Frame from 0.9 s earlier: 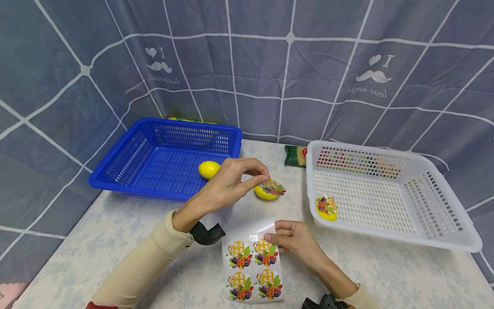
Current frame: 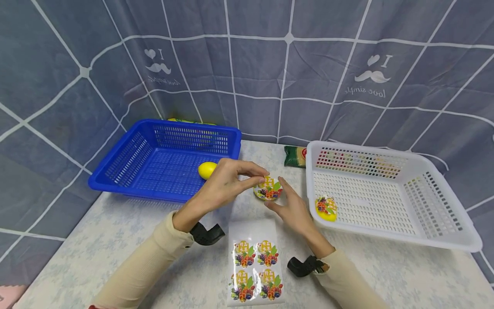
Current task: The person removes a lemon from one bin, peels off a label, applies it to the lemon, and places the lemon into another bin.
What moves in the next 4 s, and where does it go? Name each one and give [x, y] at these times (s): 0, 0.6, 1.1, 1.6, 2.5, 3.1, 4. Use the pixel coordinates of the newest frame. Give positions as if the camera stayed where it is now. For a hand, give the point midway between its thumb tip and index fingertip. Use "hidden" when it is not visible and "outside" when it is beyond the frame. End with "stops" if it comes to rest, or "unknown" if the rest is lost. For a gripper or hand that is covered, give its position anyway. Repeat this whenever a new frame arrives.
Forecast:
fruit-print sticker: [269, 189] [268, 190] [266, 193] [263, 194] [272, 196] stops
left hand: [264, 178] [262, 181] [261, 182] [260, 184] [268, 186] [267, 190] [271, 194]
right hand: [270, 188] [266, 187] [259, 199] [258, 196] [263, 197] stops

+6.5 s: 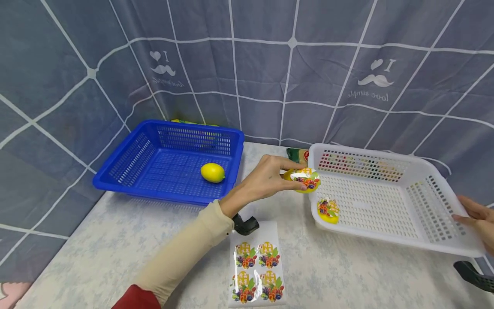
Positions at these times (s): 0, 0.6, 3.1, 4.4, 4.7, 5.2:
yellow lemon: [301, 180] [334, 181] [328, 189] stops
fruit-print sticker: [306, 179] [338, 180] [329, 184] stops
left hand: [304, 178] [339, 181] [274, 173] [210, 164] [212, 169] [215, 170]

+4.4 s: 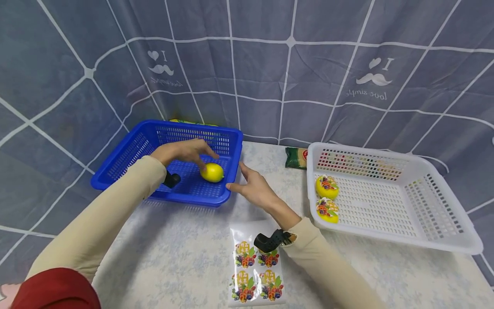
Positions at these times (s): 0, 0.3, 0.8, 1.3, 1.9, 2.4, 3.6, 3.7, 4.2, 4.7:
yellow lemon: [212, 173] [213, 172] [215, 172] [209, 162] [215, 148] [242, 158] [272, 165] [271, 166] [271, 175] [269, 182]
left hand: [210, 164] [211, 170] [214, 171] [208, 162] [214, 147] [240, 158] [265, 163] [265, 164] [264, 172] [263, 180]

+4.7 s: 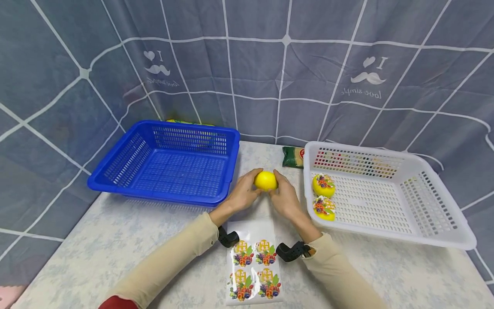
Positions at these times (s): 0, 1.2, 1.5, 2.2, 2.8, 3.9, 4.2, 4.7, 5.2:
fruit-print sticker: [242, 253] [242, 253] [242, 253] [243, 231] [250, 209] [262, 195] stops
white sticker sheet: [254, 261] [254, 261] [254, 261] [256, 236] [264, 214] [274, 210] [272, 210] [255, 240] [252, 258]
left hand: [260, 179] [259, 184] [263, 185] [264, 201] [260, 177] [260, 184] [259, 184] stops
right hand: [270, 179] [261, 209] [259, 224] [267, 206] [275, 208] [287, 197] [286, 198] [265, 226] [270, 236]

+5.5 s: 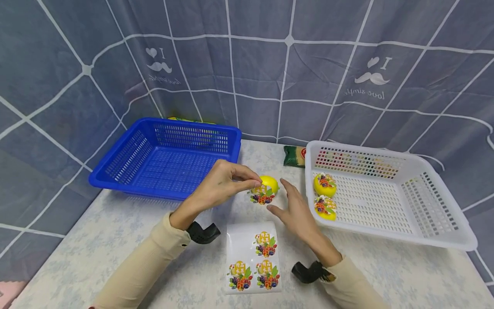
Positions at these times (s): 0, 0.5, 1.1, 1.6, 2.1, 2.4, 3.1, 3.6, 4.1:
yellow lemon: [266, 185] [264, 186] [267, 194] [265, 197] [268, 198] [268, 199] [273, 202] [274, 200] [277, 201]
fruit-print sticker: [261, 195] [258, 196] [260, 197] [265, 197] [266, 198] [266, 198] [269, 202] [272, 199] [275, 199]
left hand: [258, 185] [256, 186] [259, 186] [263, 184] [265, 188] [265, 189] [269, 196] [272, 200] [276, 200]
right hand: [272, 194] [262, 186] [259, 195] [259, 197] [260, 198] [261, 198] [264, 201] [265, 200] [270, 200]

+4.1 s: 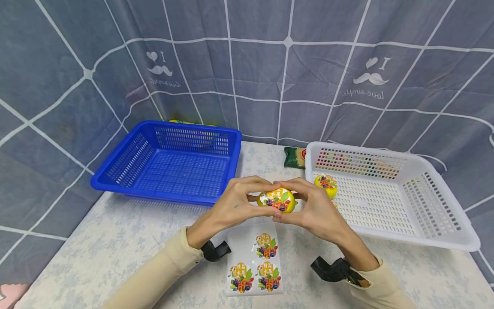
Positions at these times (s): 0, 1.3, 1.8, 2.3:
yellow lemon: [276, 201] [284, 192] [348, 199] hidden
fruit-print sticker: [276, 200] [285, 191] [351, 196] hidden
left hand: [276, 201] [287, 192] [352, 200] unknown
right hand: [270, 201] [460, 210] unknown

